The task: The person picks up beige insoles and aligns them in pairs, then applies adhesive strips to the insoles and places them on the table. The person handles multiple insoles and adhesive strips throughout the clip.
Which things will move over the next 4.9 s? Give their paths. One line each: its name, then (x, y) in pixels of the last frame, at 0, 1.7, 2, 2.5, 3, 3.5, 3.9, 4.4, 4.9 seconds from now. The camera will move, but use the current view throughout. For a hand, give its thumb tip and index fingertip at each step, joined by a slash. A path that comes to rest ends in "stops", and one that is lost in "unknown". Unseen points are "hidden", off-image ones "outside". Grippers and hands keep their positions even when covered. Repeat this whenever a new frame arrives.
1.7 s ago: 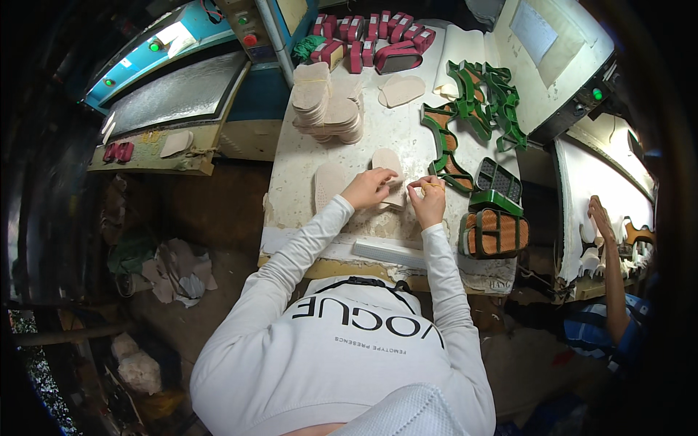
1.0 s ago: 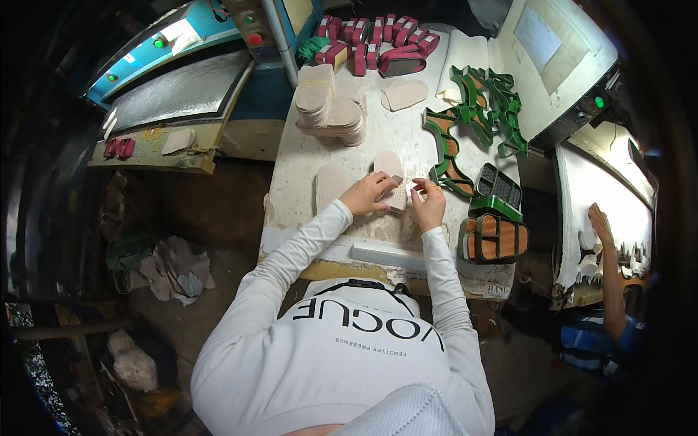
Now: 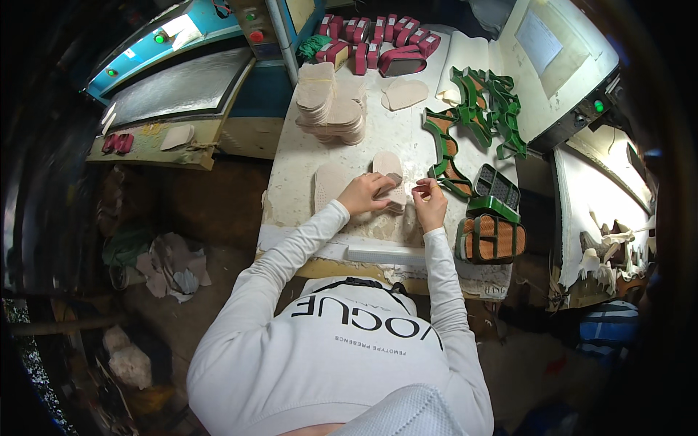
small bunch of beige insoles: (388, 174) (385, 170) (386, 172) (387, 173) (383, 168) (384, 170) (386, 177) (346, 171) (331, 187)
left hand: (387, 200)/(392, 182) (382, 194)/(386, 181) (383, 200)/(389, 185) (388, 204)/(394, 190) (374, 186)/(382, 177) (382, 203)/(389, 187) (381, 193)/(375, 161) (339, 183)/(337, 162) (325, 197)/(319, 179)
right hand: (413, 191)/(418, 184) (392, 195)/(393, 186) (407, 196)/(412, 167) (410, 193)/(410, 172) (381, 200)/(381, 195) (417, 185)/(418, 182) (397, 187)/(406, 175) (375, 216)/(377, 198) (367, 243)/(364, 235)

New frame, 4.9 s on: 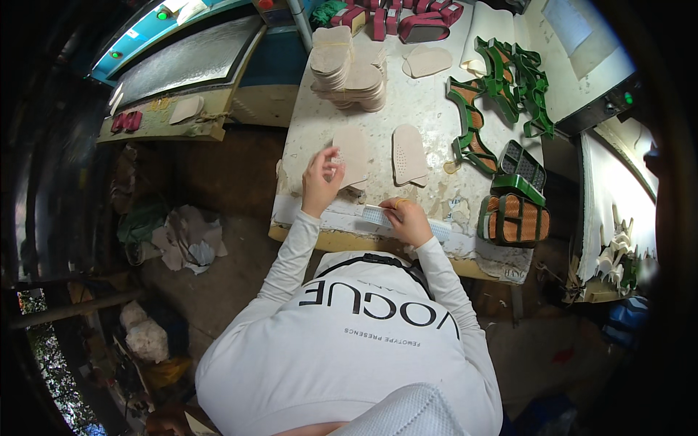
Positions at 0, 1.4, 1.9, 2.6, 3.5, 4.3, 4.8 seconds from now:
long white adhesive label strip: (404, 221) (375, 220) (375, 219) (375, 221) (442, 130) (401, 93) (401, 93)
left hand: (343, 167)/(337, 148) (383, 217)/(379, 218) (382, 216)/(377, 217) (384, 217)/(378, 218) (346, 160)/(348, 151) (405, 179)/(413, 168) (407, 175)/(418, 160)
right hand: (386, 215)/(383, 207) (399, 214)/(401, 207) (400, 212)/(401, 208) (395, 216)/(394, 196) (467, 165)/(479, 154) (429, 172)/(432, 170) (431, 167)/(433, 167)

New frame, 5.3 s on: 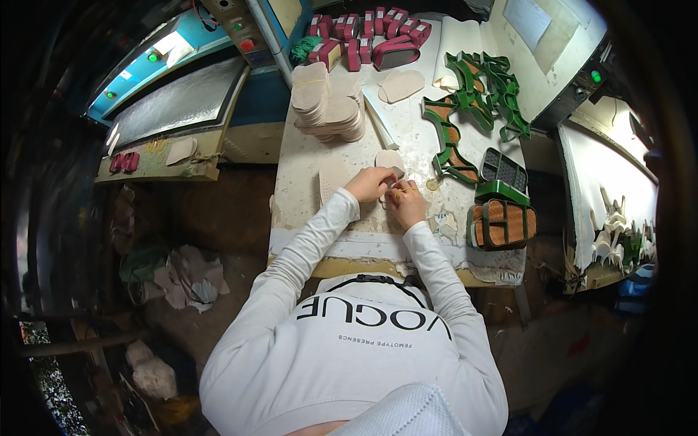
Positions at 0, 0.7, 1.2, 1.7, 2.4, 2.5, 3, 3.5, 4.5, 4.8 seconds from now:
single beige insole: hidden hidden hidden (391, 176) (391, 176) (391, 176) (391, 176) (391, 179) (373, 203) (380, 206)
left hand: (384, 186)/(394, 178) (394, 204)/(400, 190) (384, 183)/(396, 151) (388, 218)/(397, 196) (389, 227)/(390, 209) (389, 227)/(390, 209) (387, 226)/(390, 211) (372, 222)/(376, 219) (376, 215)/(377, 207) (381, 221)/(383, 213)
right hand: (389, 197)/(391, 194) (412, 193)/(411, 176) (391, 198)/(393, 188) (428, 191)/(428, 185) (391, 196)/(390, 190) (391, 198)/(390, 192) (387, 195)/(393, 181) (399, 193)/(409, 180) (388, 214)/(386, 204) (391, 215)/(389, 208)

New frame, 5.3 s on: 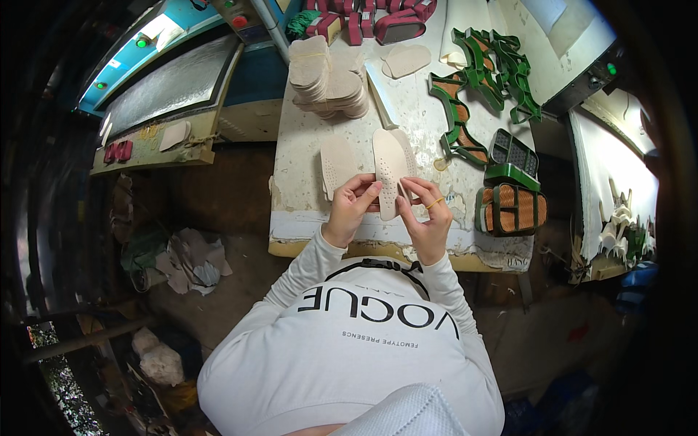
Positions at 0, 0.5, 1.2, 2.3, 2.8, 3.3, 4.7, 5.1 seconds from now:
left hand: (377, 185)/(381, 178) (384, 196)/(383, 180) (388, 200)/(386, 184) (384, 194)/(379, 183) (383, 196)/(379, 184) (383, 197)/(379, 186) stops
right hand: (404, 196)/(404, 182) (399, 197)/(397, 188) (399, 195)/(399, 188) (391, 202)/(394, 191) (394, 199)/(397, 189) (396, 199)/(395, 192) stops

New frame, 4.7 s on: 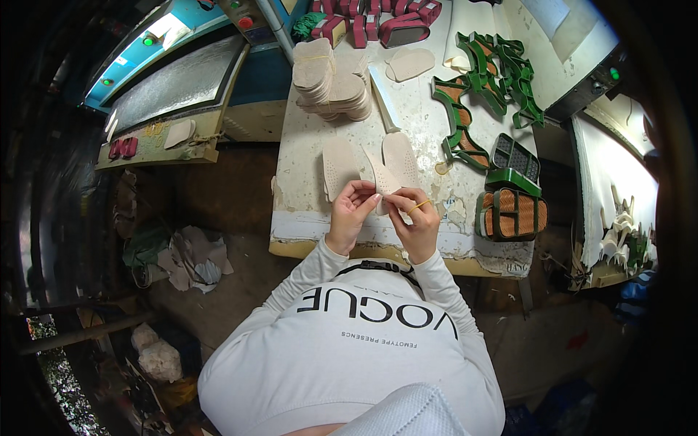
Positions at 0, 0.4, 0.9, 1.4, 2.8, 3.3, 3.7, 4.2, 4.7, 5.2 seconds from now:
thick stack of beige insoles: (340, 166) (340, 166) (340, 166) (340, 166) (340, 166) (345, 168) (371, 161) (374, 183) (370, 182) (376, 183)
single beige insole: (382, 179) (382, 177) (380, 178) (381, 177) (400, 160) hidden hidden hidden hidden hidden
left hand: (377, 197)/(372, 185) (378, 198)/(373, 186) (379, 201)/(374, 189) (379, 201)/(374, 190) (344, 185)/(336, 171) (348, 177)/(326, 167) (378, 179)/(351, 157) (362, 203)/(359, 167) (356, 204)/(352, 175) (357, 190)/(376, 183)
right hand: (392, 203)/(391, 195) (390, 201)/(390, 193) (391, 202)/(392, 195) (390, 202)/(392, 200) (412, 172)/(415, 161) (402, 171)/(414, 163) (382, 186)/(380, 173) (422, 165)/(411, 152) (393, 174)/(394, 157) (433, 173)/(429, 148)

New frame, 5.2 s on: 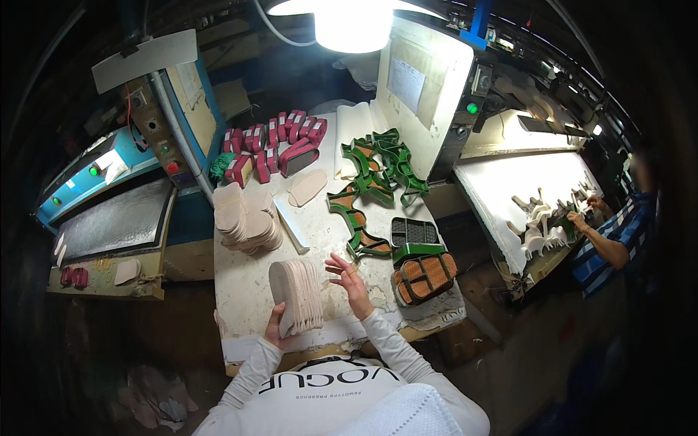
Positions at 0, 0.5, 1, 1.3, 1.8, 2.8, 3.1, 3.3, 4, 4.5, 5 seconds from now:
thick stack of beige insoles: (296, 295) (270, 301) (266, 301) (305, 310) (315, 308) (315, 332) (313, 340) (296, 319) (268, 277) (258, 277) (258, 277)
left hand: (285, 306)/(300, 297) (283, 306)/(291, 298) (262, 304)/(281, 298) (293, 322)/(300, 302) (301, 316)/(308, 307) (305, 336)/(313, 326) (306, 341)/(306, 331) (291, 319)/(292, 312) (256, 280)/(251, 277) (124, 275)/(114, 256) outside
right hand: (340, 274)/(333, 256) (329, 313)/(306, 301) (334, 321)/(326, 322) (343, 306)/(323, 274) (314, 345)/(302, 327) (327, 330)/(313, 306) (330, 311)/(332, 302) (346, 291)/(348, 292) (323, 319)/(320, 318) stops

